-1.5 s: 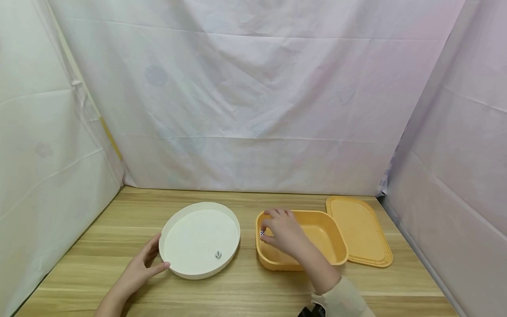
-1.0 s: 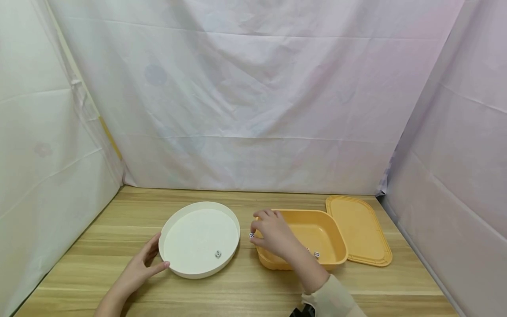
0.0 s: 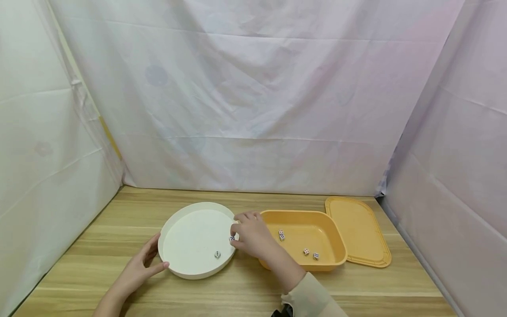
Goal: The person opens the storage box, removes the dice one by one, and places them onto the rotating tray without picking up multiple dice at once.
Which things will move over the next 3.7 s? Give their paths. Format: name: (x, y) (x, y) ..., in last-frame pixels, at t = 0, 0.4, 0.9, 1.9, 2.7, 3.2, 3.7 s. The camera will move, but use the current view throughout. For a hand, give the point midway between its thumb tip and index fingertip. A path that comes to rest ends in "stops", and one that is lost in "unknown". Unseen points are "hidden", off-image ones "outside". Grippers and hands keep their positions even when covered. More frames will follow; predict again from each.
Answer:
right hand: (231, 243) (227, 243) (225, 243) (230, 241) (243, 239) (253, 237) unknown

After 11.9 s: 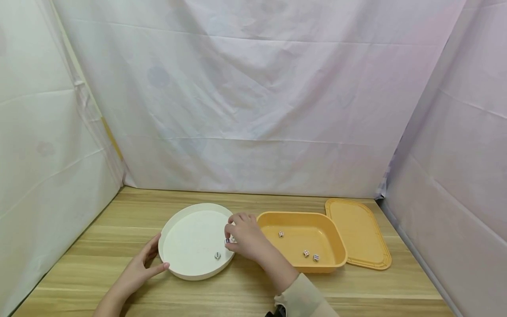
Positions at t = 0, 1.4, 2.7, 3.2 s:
small white die: (227, 240) (218, 249) stops
right hand: (227, 244) (222, 241) (239, 237) unknown

